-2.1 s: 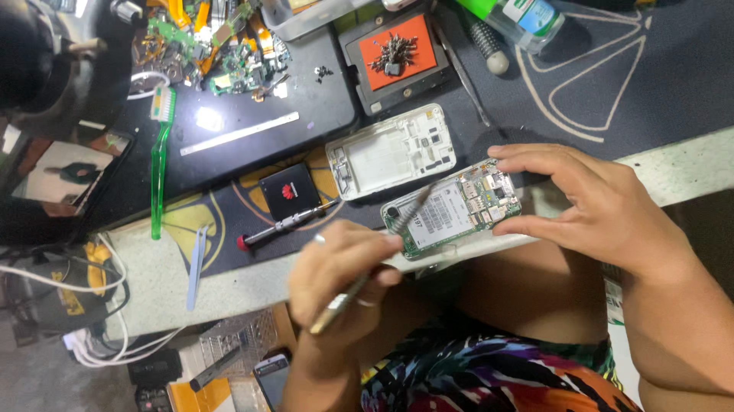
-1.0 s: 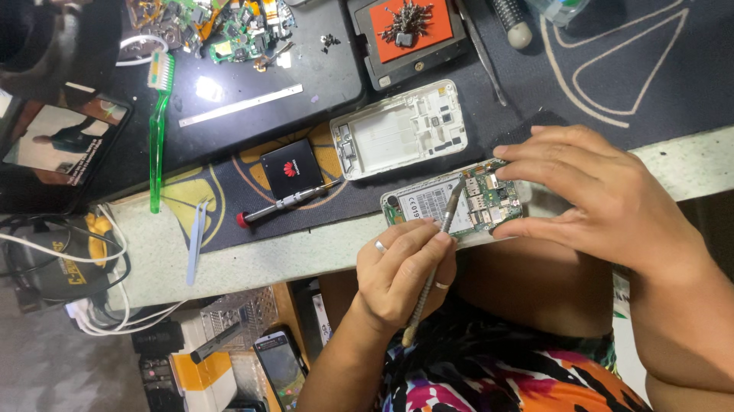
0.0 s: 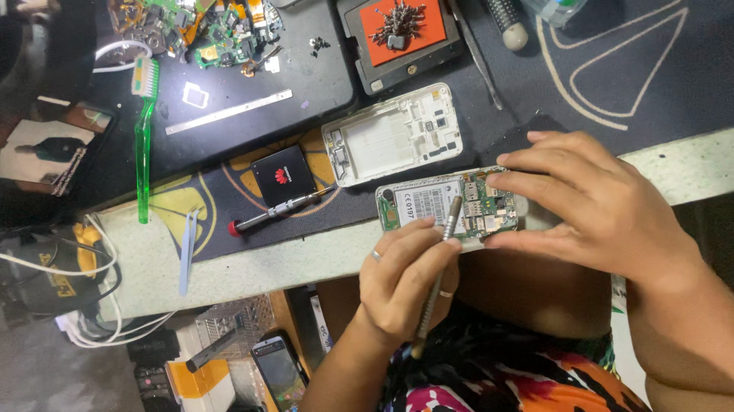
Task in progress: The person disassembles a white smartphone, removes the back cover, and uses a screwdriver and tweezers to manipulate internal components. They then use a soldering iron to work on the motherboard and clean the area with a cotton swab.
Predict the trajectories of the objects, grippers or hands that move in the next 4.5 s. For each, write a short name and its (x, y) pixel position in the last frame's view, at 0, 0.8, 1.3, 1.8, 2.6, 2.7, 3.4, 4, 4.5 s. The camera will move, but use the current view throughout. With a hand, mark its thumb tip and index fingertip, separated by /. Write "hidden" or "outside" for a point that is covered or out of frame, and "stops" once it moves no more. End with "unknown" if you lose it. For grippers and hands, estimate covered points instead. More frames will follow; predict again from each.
metal precision knife: (439, 269) (499, 283) (501, 281) (502, 281) (493, 287) (494, 287) (490, 287) (437, 276) (405, 253)
left hand: (452, 240)/(450, 236) (530, 256)/(502, 237) (525, 252)/(502, 238) (521, 251)/(503, 239) (518, 248)/(497, 240) (516, 247)/(497, 240) (507, 244)/(492, 236) (465, 245)/(451, 233) (434, 242)/(420, 229)
right hand: (496, 241)/(499, 176) (505, 246)/(492, 185) (514, 245)/(491, 188) (513, 251)/(489, 190) (508, 251)/(487, 191) (508, 252)/(487, 191) (506, 251)/(485, 188) (489, 245)/(483, 186) (494, 249)/(478, 186)

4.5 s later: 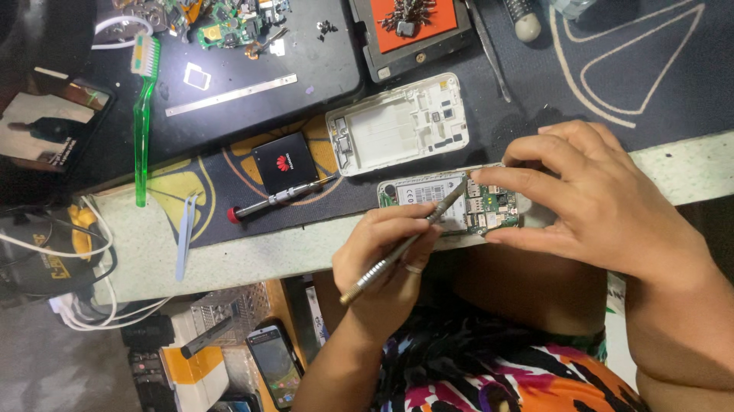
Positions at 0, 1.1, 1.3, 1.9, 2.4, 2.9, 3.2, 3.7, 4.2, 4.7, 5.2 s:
opened smartphone with exposed circuit board: (451, 206) (457, 216) (461, 217) (466, 219) (465, 216) (464, 217) (462, 217) (462, 217) (464, 217) (464, 216) (460, 221)
metal precision knife: (406, 241) (415, 265) (427, 270) (433, 269) (434, 268) (437, 266) (437, 268) (440, 267) (445, 265) (442, 261) (433, 265)
left hand: (437, 230)/(423, 218) (433, 253)/(418, 250) (440, 256)/(429, 256) (438, 263)/(440, 251) (446, 252)/(440, 248) (453, 256)/(441, 259) (453, 258)/(439, 262) (455, 257)/(445, 266) (456, 267)/(445, 261) (461, 278)/(447, 254) (442, 278)/(433, 256)
right hand: (495, 239)/(482, 175) (508, 235)/(476, 183) (516, 226)/(479, 185) (520, 222)/(478, 186) (520, 224)/(477, 187) (524, 223)/(477, 189) (522, 224)/(477, 189) (524, 222)/(477, 190) (524, 222)/(480, 192) (518, 227)/(478, 191) (512, 233)/(494, 171)

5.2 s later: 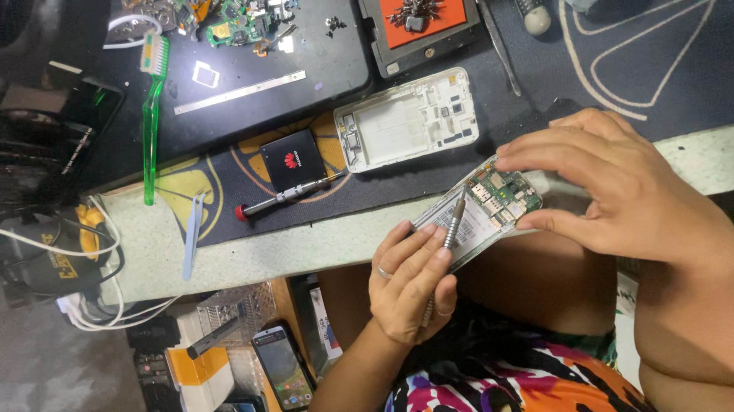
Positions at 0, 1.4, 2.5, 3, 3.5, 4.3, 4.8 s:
opened smartphone with exposed circuit board: (473, 214) (469, 216) (478, 221) (479, 221) (481, 223) (501, 222) (503, 223)
metal precision knife: (445, 259) (449, 264) (463, 263) (455, 260) (442, 256) (452, 259) (460, 258)
left hand: (455, 271)/(446, 249) (467, 260)/(450, 254) (472, 255)/(460, 260) (466, 253)/(455, 259) (454, 252)/(446, 254) (463, 256)/(456, 257) (467, 253)/(459, 261)
right hand: (525, 227)/(507, 164) (518, 235)/(511, 157) (523, 231)/(503, 186) (523, 231)/(497, 191) (526, 225)/(497, 186) (521, 218)/(506, 178) (523, 219)/(505, 180)

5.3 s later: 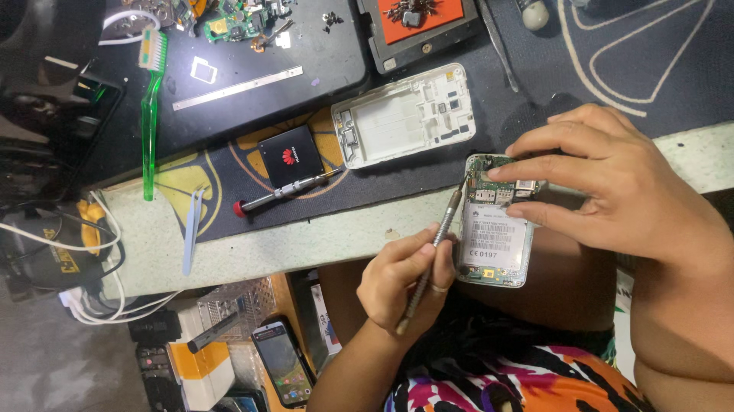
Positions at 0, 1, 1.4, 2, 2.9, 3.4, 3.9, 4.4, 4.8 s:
opened smartphone with exposed circuit board: (497, 220) (497, 219) (498, 218) (494, 214) (493, 212) (487, 206) stops
metal precision knife: (434, 254) (435, 254) (436, 255) (453, 259) (477, 261) (488, 250) (487, 251) (485, 254) (479, 254)
left hand: (451, 241)/(428, 249) (453, 243)/(431, 253) (452, 249)/(431, 255) (472, 247)/(457, 250) (488, 249)/(476, 253) (501, 252)/(489, 257) (504, 252)/(492, 266) (500, 253)/(487, 265) (490, 249)/(485, 261)
right hand: (518, 214)/(502, 176) (511, 213)/(493, 172) (512, 211)/(486, 168) (509, 209)/(488, 162) (508, 208)/(491, 160) stops

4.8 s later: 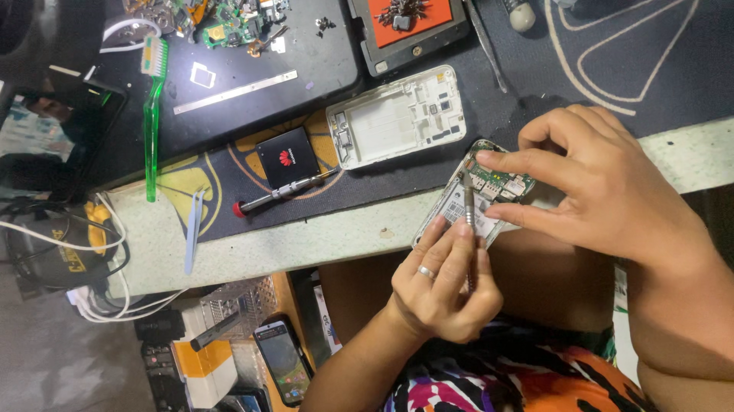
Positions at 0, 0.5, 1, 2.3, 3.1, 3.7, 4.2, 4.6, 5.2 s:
metal precision knife: (470, 254) (476, 250) (483, 254) (490, 261) (475, 257) (482, 250) (451, 260) (431, 255) (409, 223)
left hand: (481, 249)/(476, 261) (489, 246)/(480, 253) (498, 255)/(487, 270) (504, 251)/(494, 264) (489, 243)/(477, 255) (492, 247)/(484, 274) (472, 248)/(456, 256) (460, 245)/(437, 244) (431, 214)/(418, 209)
right hand: (497, 213)/(485, 160) (499, 214)/(486, 161) (498, 216)/(488, 160) (498, 218)/(494, 163) (498, 220)/(498, 162) (494, 220)/(493, 162) (490, 226)/(498, 166) (495, 231)/(509, 165) (505, 199)/(511, 169)

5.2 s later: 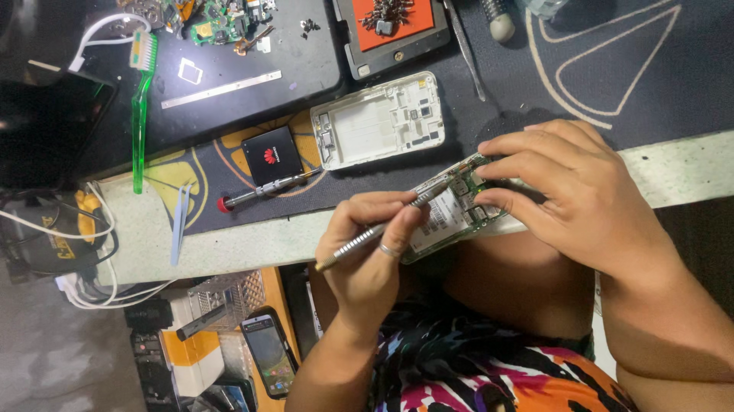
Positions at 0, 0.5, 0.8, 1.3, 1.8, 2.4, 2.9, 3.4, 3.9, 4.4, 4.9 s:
metal precision knife: (389, 223) (375, 195) (374, 195) (372, 188) (411, 259) (450, 264) (447, 265) (429, 265) (427, 264) (426, 263) (421, 270)
left hand: (411, 215)/(399, 210) (390, 184)/(383, 185) (391, 184)/(381, 186) (388, 177)/(379, 177) (428, 243)/(420, 238) (460, 260)/(458, 247) (458, 257)/(456, 246) (441, 247)/(434, 246) (438, 245)/(432, 248) stops
right hand: (484, 202)/(489, 174) (487, 201)/(490, 175) (485, 200)/(489, 176) (485, 201)/(491, 179) (477, 202)/(473, 164) (482, 183)/(476, 166) (491, 187)/(471, 164) (486, 189)/(469, 166) (488, 188)/(470, 164) (495, 192)/(470, 166) (455, 240)/(476, 178)

